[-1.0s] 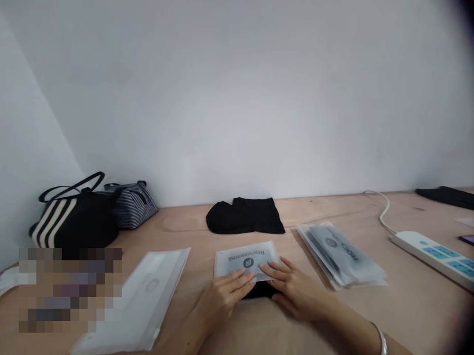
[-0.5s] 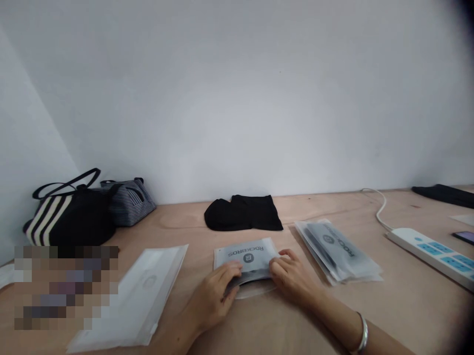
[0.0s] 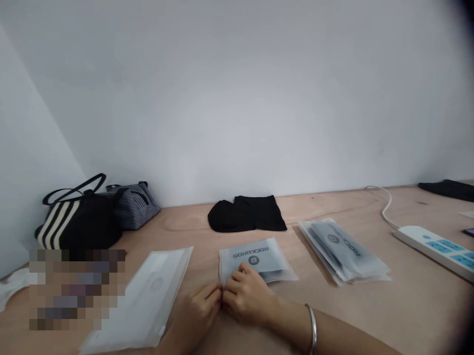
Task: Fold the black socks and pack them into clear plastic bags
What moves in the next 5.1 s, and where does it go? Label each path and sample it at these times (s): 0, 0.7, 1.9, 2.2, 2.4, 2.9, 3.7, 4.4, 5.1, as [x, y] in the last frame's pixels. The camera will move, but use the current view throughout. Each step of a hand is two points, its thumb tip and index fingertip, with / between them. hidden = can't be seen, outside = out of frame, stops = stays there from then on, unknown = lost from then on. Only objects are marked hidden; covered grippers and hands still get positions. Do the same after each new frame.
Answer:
clear plastic zip bag with logo: [256, 263] [259, 270] [258, 261] [323, 215] [341, 235] [345, 240] stops
black sock: [257, 265] [259, 273] [257, 264] [323, 216] [338, 235] hidden hidden hidden hidden
black sock: [248, 214] [248, 214] [248, 214] [248, 214] [248, 214] [248, 214] [246, 212] [253, 279] [254, 290]
left hand: [217, 297]/[225, 302] [216, 294]/[225, 295] [223, 263]/[225, 251] [228, 267]/[229, 256] [241, 279]/[238, 264] [235, 249]/[230, 247] [231, 231]/[233, 226] [231, 298]/[235, 292] [253, 296]/[246, 266]
right hand: [223, 302]/[229, 302] [304, 295]/[306, 299] [281, 276]/[249, 264] [313, 235]/[303, 213] [313, 243]/[315, 231] unknown

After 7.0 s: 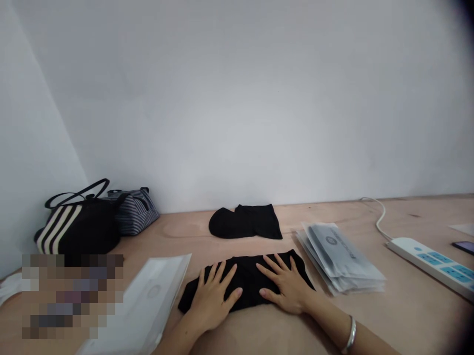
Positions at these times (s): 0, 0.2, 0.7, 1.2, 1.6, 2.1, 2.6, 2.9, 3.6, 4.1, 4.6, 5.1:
black sock: [248, 281] [245, 281] [253, 280] [261, 278] [271, 278] [266, 278] [253, 273] [248, 276] [251, 282] [260, 294] [271, 276] [276, 268]
clear plastic zip bag with logo: [148, 301] [148, 301] [148, 301] [148, 301] [148, 301] [148, 301] [148, 301] [148, 301] [148, 301] [148, 301] [149, 300] [174, 292]
left hand: [240, 291]/[237, 267] [223, 277]/[222, 261] [203, 289]/[202, 269] [221, 272]/[216, 254] [253, 281]/[261, 264] [237, 312]/[222, 277] [237, 317]/[221, 275] [224, 299]/[227, 261] [246, 315]/[246, 286] [243, 285]/[247, 266] [205, 274]/[203, 266] [193, 271]/[191, 279]
right hand: [262, 294]/[258, 266] [258, 285]/[257, 264] [229, 305]/[229, 270] [240, 295]/[237, 264] [290, 273]/[292, 253] [290, 260]/[291, 243] [233, 273]/[229, 266] [261, 306]/[243, 271] [275, 293]/[260, 277] [270, 278]/[264, 269] [270, 275]/[274, 271] [271, 299]/[262, 268]

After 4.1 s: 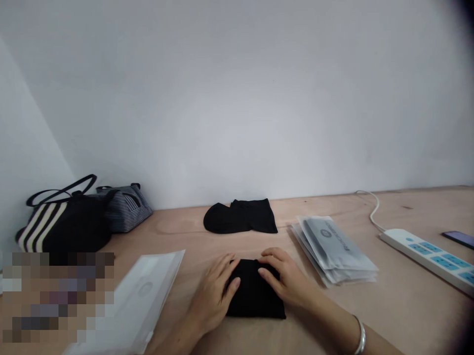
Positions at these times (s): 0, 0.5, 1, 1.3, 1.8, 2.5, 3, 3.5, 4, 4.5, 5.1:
black sock: [253, 289] [264, 270] [270, 262] [269, 258] [262, 267] [265, 278] [250, 291] [252, 290] [250, 290] [249, 284] [246, 282]
clear plastic zip bag with logo: [138, 298] [139, 298] [166, 290] [223, 284] [224, 282] [225, 279] [229, 264] [239, 263] [240, 264] [240, 266] [243, 271]
left hand: [236, 280]/[240, 261] [197, 270]/[195, 262] [185, 268]/[183, 276] [238, 264]/[240, 270] [243, 268]/[247, 269] [242, 263]/[247, 269] [248, 269]/[253, 271] [254, 320]/[255, 275] [242, 319]/[251, 279] [236, 304]/[249, 278] [228, 300]/[244, 282]
right hand: [263, 272]/[257, 263] [263, 269]/[268, 265] [265, 293]/[255, 262] [271, 276]/[258, 256] [262, 272]/[252, 263] [249, 285]/[246, 264] [254, 287]/[253, 270] [267, 323]/[250, 276] [266, 308]/[255, 276] [264, 301]/[254, 278] [273, 297]/[261, 277]

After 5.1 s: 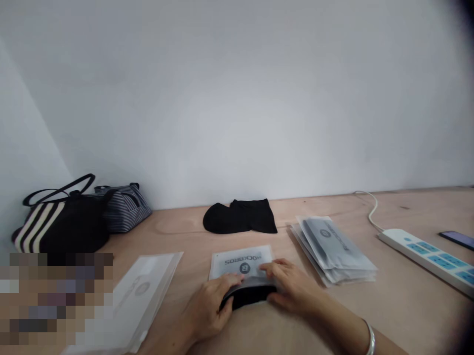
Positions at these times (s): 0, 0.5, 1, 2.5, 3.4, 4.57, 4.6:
black sock: [247, 282] [248, 271] [247, 266] [247, 271] [325, 235] hidden hidden
clear plastic zip bag with logo: [244, 271] [245, 268] [246, 268] [247, 269] [326, 235] [331, 237] [331, 237]
black sock: [241, 217] [241, 217] [241, 217] [241, 217] [241, 217] [239, 261] [239, 265]
left hand: [229, 300]/[244, 282] [225, 289]/[249, 282] [203, 299]/[216, 288] [248, 297]/[245, 260] [222, 277]/[229, 261] [229, 317]/[219, 305] [229, 316]/[219, 313]
right hand: [273, 297]/[261, 277] [274, 279]/[257, 269] [221, 309]/[224, 294] [257, 313]/[246, 262] [306, 236]/[307, 221] [270, 289]/[264, 275] [272, 289]/[264, 279]

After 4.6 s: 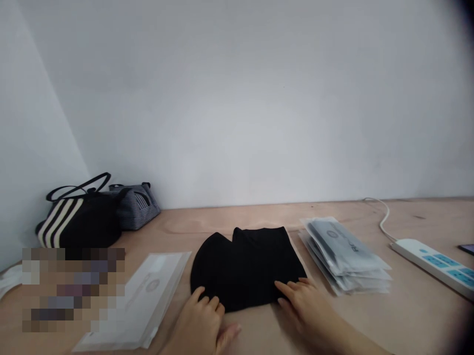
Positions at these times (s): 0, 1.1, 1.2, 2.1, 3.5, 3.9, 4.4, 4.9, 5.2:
black sock: [249, 267] [253, 304] [252, 288] [250, 268] [266, 264] [262, 265] [251, 262] [258, 270] [254, 271]
left hand: [238, 318]/[227, 314] [199, 339]/[214, 338] [202, 292]/[211, 292] [239, 274]/[234, 256] [274, 286]/[273, 265] [240, 300]/[225, 262] [235, 312]/[219, 267] [256, 299]/[258, 256] [250, 308]/[251, 265]
right hand: [281, 293]/[272, 282] [336, 336]/[303, 329] [319, 290]/[300, 286] [262, 269]/[262, 252] [288, 258]/[290, 241] [287, 250]/[287, 241] [224, 272]/[225, 253] [267, 298]/[261, 263] [277, 292]/[257, 273]

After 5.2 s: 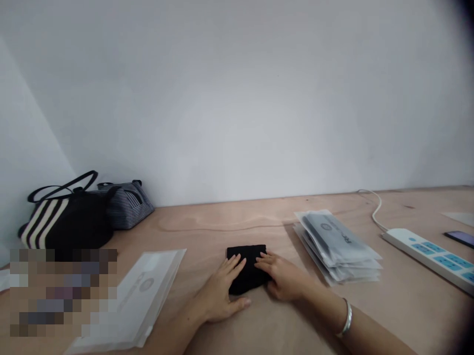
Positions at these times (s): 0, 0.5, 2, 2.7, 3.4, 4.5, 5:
black sock: [248, 268] [254, 273] [267, 251] [257, 267] [259, 285] [245, 279] [245, 279]
clear plastic zip bag with logo: [140, 295] [140, 295] [219, 284] [228, 279] [220, 273] [235, 261] [239, 263]
left hand: [245, 304]/[246, 261] [228, 255]/[229, 246] [236, 267]/[238, 273] [245, 273]/[248, 267] [247, 263]/[252, 266] [235, 294]/[248, 273] [237, 302]/[247, 276]
right hand: [272, 287]/[252, 268] [272, 256]/[269, 248] [265, 270]/[260, 249] [254, 272]/[244, 255] [244, 282]/[239, 264] [256, 297]/[249, 271] [264, 286]/[256, 276]

